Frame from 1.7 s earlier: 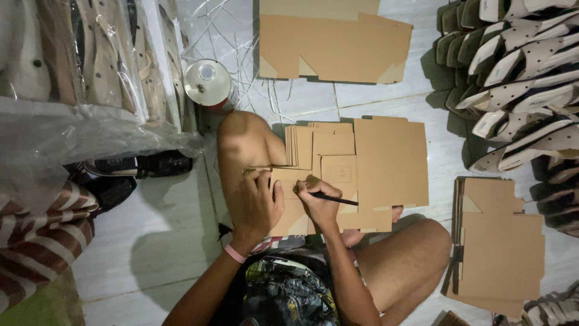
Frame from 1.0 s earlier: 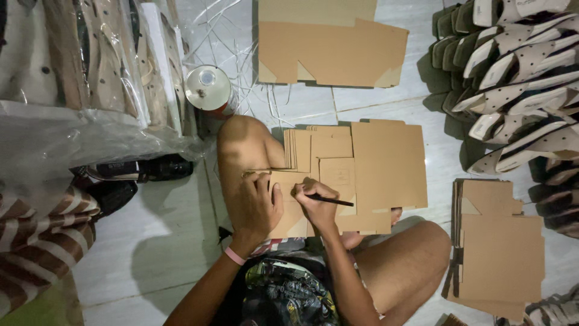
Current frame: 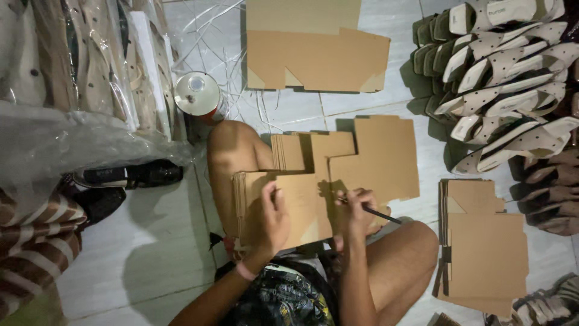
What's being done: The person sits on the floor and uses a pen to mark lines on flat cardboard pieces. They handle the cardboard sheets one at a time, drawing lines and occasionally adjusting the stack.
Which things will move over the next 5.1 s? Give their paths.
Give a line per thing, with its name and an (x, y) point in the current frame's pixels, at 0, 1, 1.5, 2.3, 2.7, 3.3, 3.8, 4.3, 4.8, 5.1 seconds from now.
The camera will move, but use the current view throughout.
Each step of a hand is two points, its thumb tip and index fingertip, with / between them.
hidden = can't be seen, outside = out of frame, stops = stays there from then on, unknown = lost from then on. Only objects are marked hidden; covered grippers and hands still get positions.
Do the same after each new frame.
black pen: (375, 213) (307, 206) (300, 206) (302, 203) (312, 203) (305, 207) (302, 208) (304, 206) stops
flat cardboard sheet: (378, 168) (393, 160) stops
flat cardboard sheet: (321, 195) (336, 169) stops
stack of flat cardboard sheets: (289, 168) (280, 180) stops
left hand: (281, 191)/(277, 183) (254, 189)/(242, 185) (238, 190)/(238, 179) (243, 190)/(239, 180) stops
right hand: (349, 191)/(354, 201) (272, 190)/(281, 195) (266, 190)/(273, 199) (269, 189)/(277, 199) (276, 188)/(283, 199) (270, 194)/(280, 203) (269, 196)/(279, 205) (271, 194)/(281, 204) stops

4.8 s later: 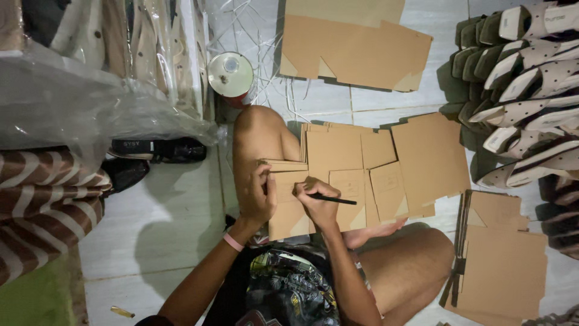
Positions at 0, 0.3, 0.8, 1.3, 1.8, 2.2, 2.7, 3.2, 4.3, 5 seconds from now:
black pen: (331, 199) (331, 197) (332, 194) (406, 216) (358, 202) (325, 191) stops
flat cardboard sheet: (365, 168) (365, 168) (365, 168) (382, 169) (387, 170) stops
flat cardboard sheet: (332, 156) (331, 155) (331, 153) (358, 155) (367, 159) stops
flat cardboard sheet: hidden hidden hidden hidden (330, 161) (326, 159) (319, 156) stops
stack of flat cardboard sheets: (308, 174) (307, 173) (306, 169) (314, 141) (310, 179) (305, 177) stops
left hand: (272, 176)/(268, 167) (271, 174)/(267, 165) (271, 173)/(268, 164) (294, 158)/(292, 144) (305, 192)/(301, 166) (282, 206)/(273, 159) (284, 205)/(268, 163) stops
right hand: (298, 185)/(308, 196) (298, 186)/(309, 195) (300, 182)/(310, 193) (393, 194)/(396, 203) (331, 185)/(338, 185) (292, 175)/(301, 183) (289, 174)/(298, 185) (291, 176)/(298, 186) stops

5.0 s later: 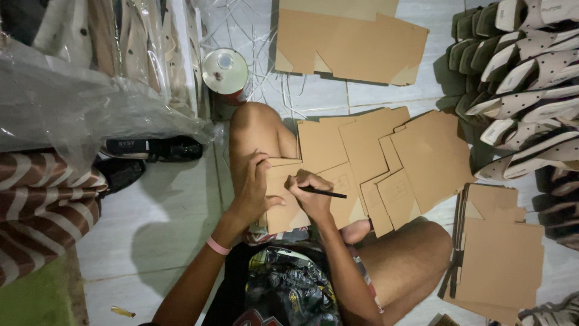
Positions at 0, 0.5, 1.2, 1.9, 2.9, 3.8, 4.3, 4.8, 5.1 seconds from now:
flat cardboard sheet: (320, 154) (321, 153) (321, 153) (320, 152) (353, 156) stops
stack of flat cardboard sheets: (303, 175) (303, 173) (304, 174) (303, 173) (311, 171) stops
left hand: (285, 203)/(271, 164) (285, 203)/(270, 164) (285, 203)/(270, 164) (270, 203)/(271, 164) (255, 166)/(260, 158) (257, 168)/(263, 158) stops
right hand: (292, 178)/(301, 187) (293, 178)/(302, 188) (295, 178)/(304, 188) (299, 178)/(307, 185) (286, 170)/(292, 180) (290, 168)/(297, 180) (297, 169)/(302, 178) (288, 173)/(297, 184) (288, 175)/(297, 185)

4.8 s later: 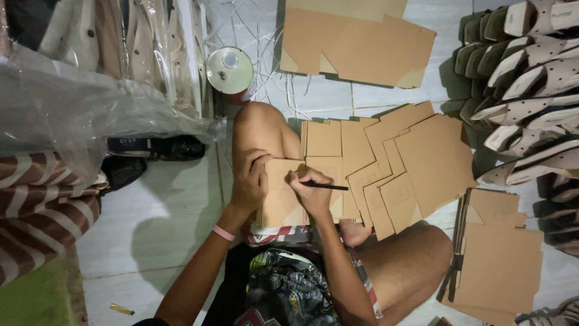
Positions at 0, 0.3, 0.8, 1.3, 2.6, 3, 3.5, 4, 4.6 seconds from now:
black pen: (323, 186) (323, 186) (327, 185) (325, 185) (399, 200) (429, 197) (396, 192) (427, 177) hidden
flat cardboard sheet: (428, 168) (428, 168) (428, 168) (428, 168) (428, 168) (431, 169) (400, 166) (407, 176) (467, 208)
flat cardboard sheet: (390, 168) (390, 168) (390, 168) (390, 168) (390, 168) (390, 168) (357, 158) hidden hidden
flat cardboard sheet: (378, 158) (378, 158) (378, 158) (378, 158) (378, 158) (378, 158) (352, 158) hidden hidden
flat cardboard sheet: (356, 157) (356, 157) (356, 157) (356, 157) (356, 157) (356, 157) (333, 151) hidden hidden
stack of flat cardboard sheets: (318, 168) (319, 169) (319, 169) (320, 169) (319, 178) (318, 178) (302, 175) (325, 173) (325, 173)
left hand: (262, 168)/(269, 156) (262, 168)/(269, 156) (263, 169)/(270, 156) (263, 169)/(270, 157) (277, 190)/(269, 166) (291, 192)/(275, 167) (306, 199)/(284, 175) (356, 240)/(332, 196) (363, 260)/(381, 245)
right hand: (291, 172)/(301, 183) (292, 175)/(301, 185) (295, 173)/(304, 185) (294, 173)/(304, 184) (384, 172)/(382, 173) (424, 192)/(441, 201) (390, 192)/(395, 191) (426, 174)/(432, 163) (420, 181)/(424, 167)

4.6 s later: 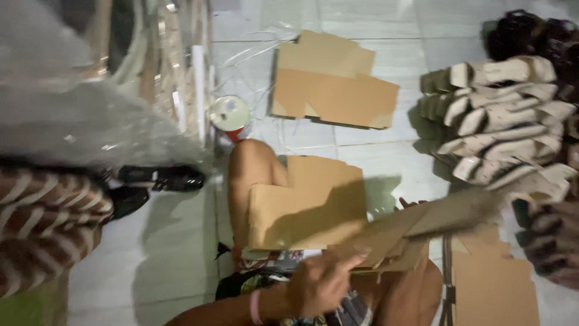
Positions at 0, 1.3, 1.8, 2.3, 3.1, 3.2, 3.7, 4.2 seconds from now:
black pen: hidden hidden (412, 224) (386, 223) outside outside (359, 220) (375, 211)
flat cardboard sheet: (434, 222) (403, 205) (398, 207) (384, 205) (537, 304) (522, 298) (512, 281) (512, 281)
stack of flat cardboard sheets: (312, 204) (312, 204) (312, 204) (312, 204) (327, 203) (317, 206) (312, 206) (334, 195)
flat cardboard sheet: hidden hidden hidden hidden hidden hidden (324, 204) (348, 195)
left hand: (346, 273)/(360, 255) (411, 274)/(420, 222) (378, 256)/(394, 226) (369, 258)/(380, 230) (332, 201)/(328, 173) (306, 180)/(297, 156) (259, 217)/(257, 209) (271, 213)/(273, 209)
right hand: (396, 206)/(398, 194) (391, 206)/(387, 199) (411, 203)/(408, 195) (382, 216)/(401, 202) outside outside (362, 222)/(373, 212) (370, 212)/(376, 204)

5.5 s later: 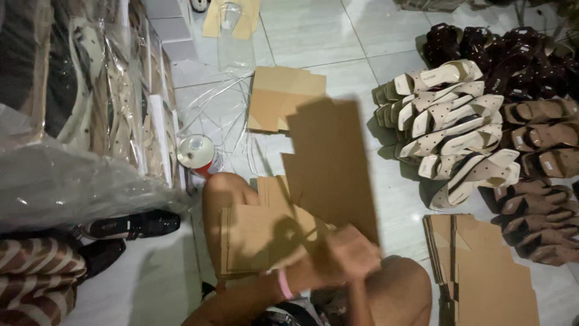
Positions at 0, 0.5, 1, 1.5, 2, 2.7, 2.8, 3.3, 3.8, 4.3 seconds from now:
black pen: hidden (347, 249) (366, 263) (317, 237) (295, 226) stops
stack of flat cardboard sheets: (271, 231) (299, 215) (296, 223) (293, 220) (294, 214) stops
flat cardboard sheet: (333, 177) (331, 204) (309, 216) (304, 208) (299, 205) stops
left hand: (375, 255)/(368, 259) (280, 225)/(256, 199) (263, 230)/(254, 196) (262, 235)/(249, 214) (242, 229)/(239, 211) (235, 227)/(240, 214) (235, 226)/(240, 214) (235, 227)/(240, 213) (236, 228)/(241, 212) (260, 248)/(246, 210)
right hand: (331, 235)/(342, 219) (350, 240)/(352, 237) (352, 250)/(339, 246) (289, 227)/(291, 224) (264, 221)/(274, 229) stops

